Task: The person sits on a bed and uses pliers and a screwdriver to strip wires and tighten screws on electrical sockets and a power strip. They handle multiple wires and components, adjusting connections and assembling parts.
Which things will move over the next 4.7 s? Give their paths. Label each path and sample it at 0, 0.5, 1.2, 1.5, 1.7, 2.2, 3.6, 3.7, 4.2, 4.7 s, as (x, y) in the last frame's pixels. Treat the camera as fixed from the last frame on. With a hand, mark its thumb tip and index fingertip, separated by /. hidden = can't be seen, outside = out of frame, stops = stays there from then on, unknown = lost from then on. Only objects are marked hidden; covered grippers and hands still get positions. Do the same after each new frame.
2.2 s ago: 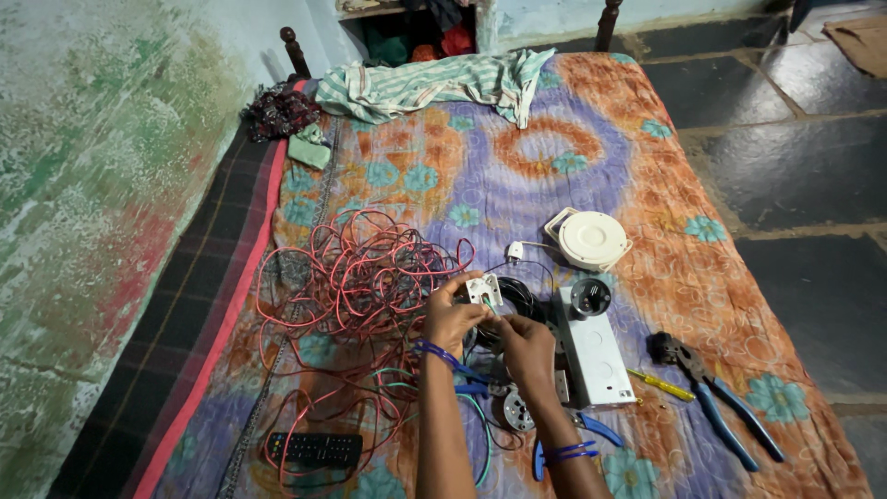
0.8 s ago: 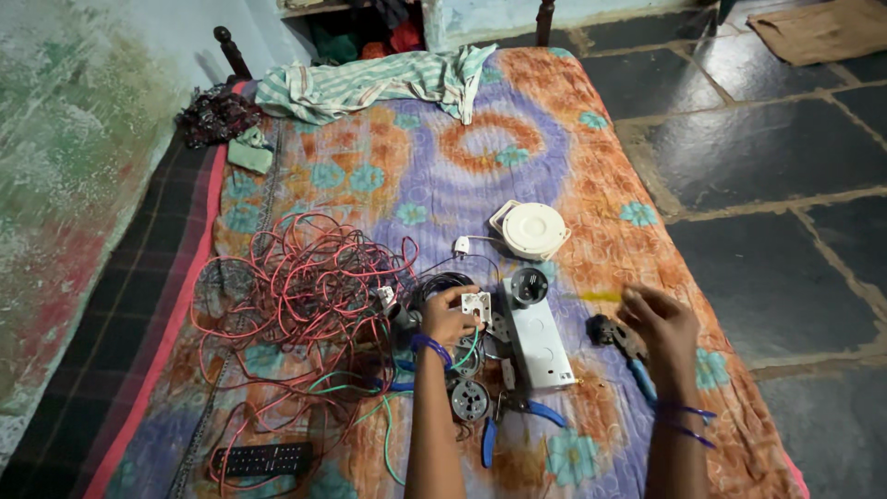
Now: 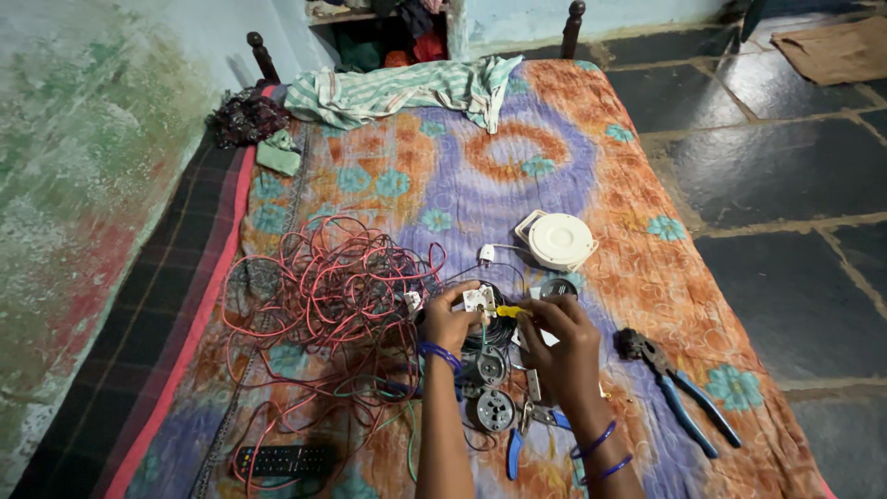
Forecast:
white socket module: (480, 299) (448, 275) (464, 266) (469, 265) (472, 268) (475, 262) (498, 254) stops
yellow screwdriver: (511, 312) (480, 307) (477, 294) (481, 293) (485, 293) (491, 293) (505, 283) (511, 290) stops
green wire: (412, 409) (378, 393) (384, 381) (387, 376) (387, 382) (391, 381) (405, 394) stops
left hand: (484, 316)/(479, 284) (454, 290)/(447, 259) (466, 278)/(463, 250) (465, 280)/(466, 250) (469, 278)/(473, 250) (471, 277)/(479, 250) (488, 272)/(501, 243) (489, 273)/(499, 244) (489, 274)/(501, 245) (494, 275)/(506, 245)
right hand: (522, 316)/(524, 302) (490, 325)/(496, 313) (478, 301)/(485, 297) (476, 301)/(486, 292) (481, 301)/(491, 294) (483, 297)/(499, 291) (505, 288)/(520, 283) stops

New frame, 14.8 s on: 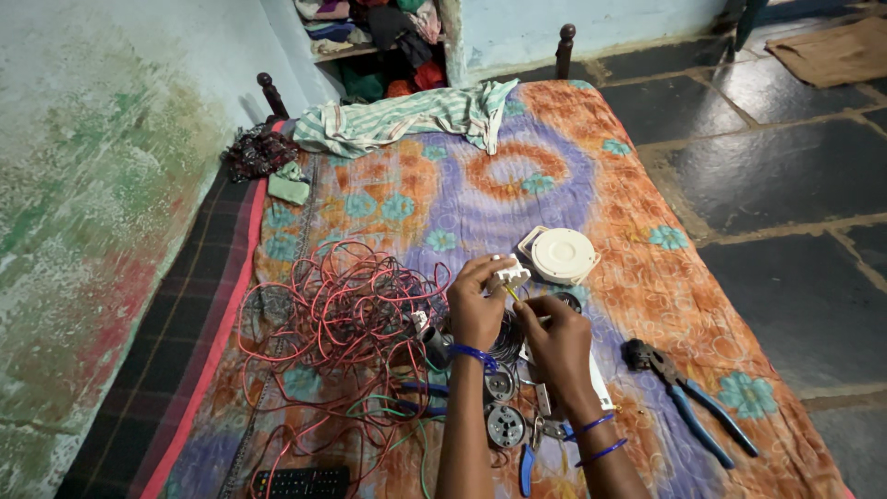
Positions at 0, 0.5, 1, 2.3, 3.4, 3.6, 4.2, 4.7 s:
white socket module: (510, 270) (510, 270) (514, 271) (459, 290) (494, 306) (527, 320) (567, 355) (554, 340)
yellow screwdriver: (516, 297) (515, 294) (518, 296) (499, 327) (569, 312) (623, 307) (607, 340) (591, 330)
green wire: (417, 419) (417, 419) (417, 420) (400, 415) (410, 416) (424, 421) (434, 435) (432, 424)
left hand: (503, 282)/(511, 259) (497, 283)/(509, 258) (502, 283)/(514, 260) (455, 288)/(451, 273) (492, 298)/(491, 286) (521, 310)/(520, 302) (573, 342)/(565, 334) (567, 350)/(556, 341)
right hand: (521, 308)/(530, 308) (524, 303)/(530, 310) (527, 299)/(530, 315) (474, 330)/(475, 343) (548, 315)/(542, 324) (601, 309)/(592, 315) (588, 348)/(583, 353) (572, 339)/(570, 348)

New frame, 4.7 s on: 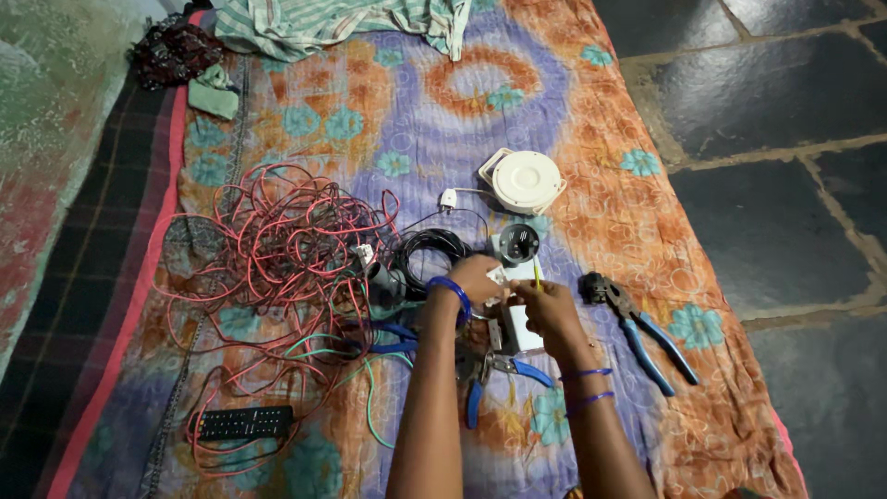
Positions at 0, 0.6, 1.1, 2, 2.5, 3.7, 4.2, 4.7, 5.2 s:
white socket module: (499, 283) (442, 271) (409, 299) hidden hidden hidden hidden hidden hidden
yellow screwdriver: (536, 274) hidden hidden (567, 266) (582, 247) (567, 240) (498, 226) (520, 229) (542, 230)
white rectangular switch box: (523, 313) (506, 286) (506, 282) (525, 258) (531, 244) (528, 221) (508, 231) stops
black bulb holder: (518, 243) (511, 246) (516, 237) (561, 203) (574, 199) stops
white socket module: hidden (468, 280) (468, 280) (468, 280) (468, 280) (477, 215) (469, 230) (464, 230) (478, 228)
green wire: (367, 369) (352, 370) (338, 363) (362, 358) stops
left hand: (511, 294)/(501, 284) (444, 293)/(435, 273) (409, 315)/(395, 296) (430, 312)/(422, 304) (469, 263)/(455, 261) (466, 221)/(489, 204) (457, 212)/(490, 216) (458, 209)/(498, 210) (463, 208)/(500, 216)
right hand: (516, 284)/(513, 292) (496, 328)/(538, 292) (518, 309)/(545, 281) (537, 296)/(566, 271) (548, 282)/(577, 255) (536, 264)/(566, 244) (473, 265)/(488, 222) (490, 257)/(497, 231) (503, 252)/(513, 240)

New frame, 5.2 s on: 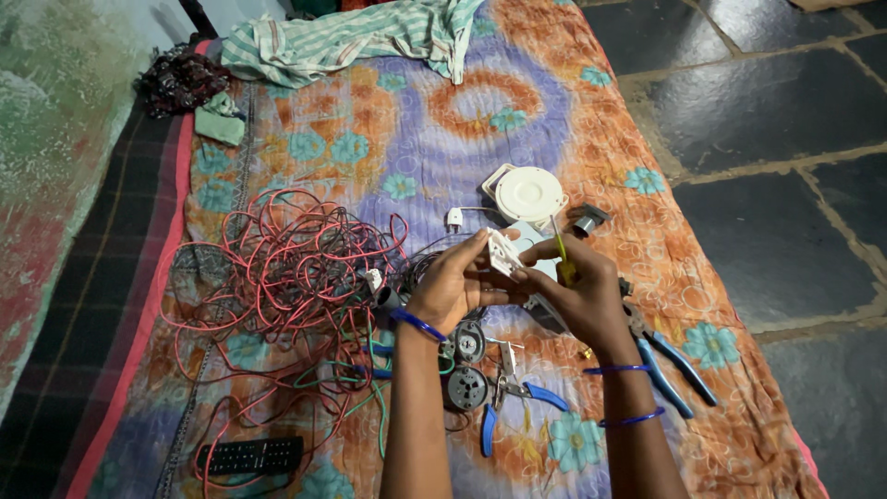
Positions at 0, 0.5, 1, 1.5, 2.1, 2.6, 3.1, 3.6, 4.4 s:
yellow screwdriver: (561, 251) (556, 258) (566, 256) (562, 251) (584, 258) (569, 256) (563, 256) (560, 253) (549, 247)
white socket module: (503, 255) (502, 252) (502, 255) (508, 249) (523, 246) (520, 238) (502, 222) (508, 223) (511, 223)
left hand: (479, 231)/(516, 238) (473, 229)/(518, 228) (475, 226)/(518, 227) (505, 244)/(525, 226) (520, 247)/(537, 225) (524, 240)/(532, 221) (505, 222)/(512, 200) (513, 221)/(521, 201) (518, 222)/(528, 200)
right hand: (522, 274)/(531, 262) (518, 285)/(522, 270) (513, 281)/(532, 236) (522, 278)/(532, 237) (540, 260)/(541, 246) (541, 261)/(556, 246) (556, 268)/(562, 246) (553, 260)/(558, 243) (560, 253)/(557, 249)

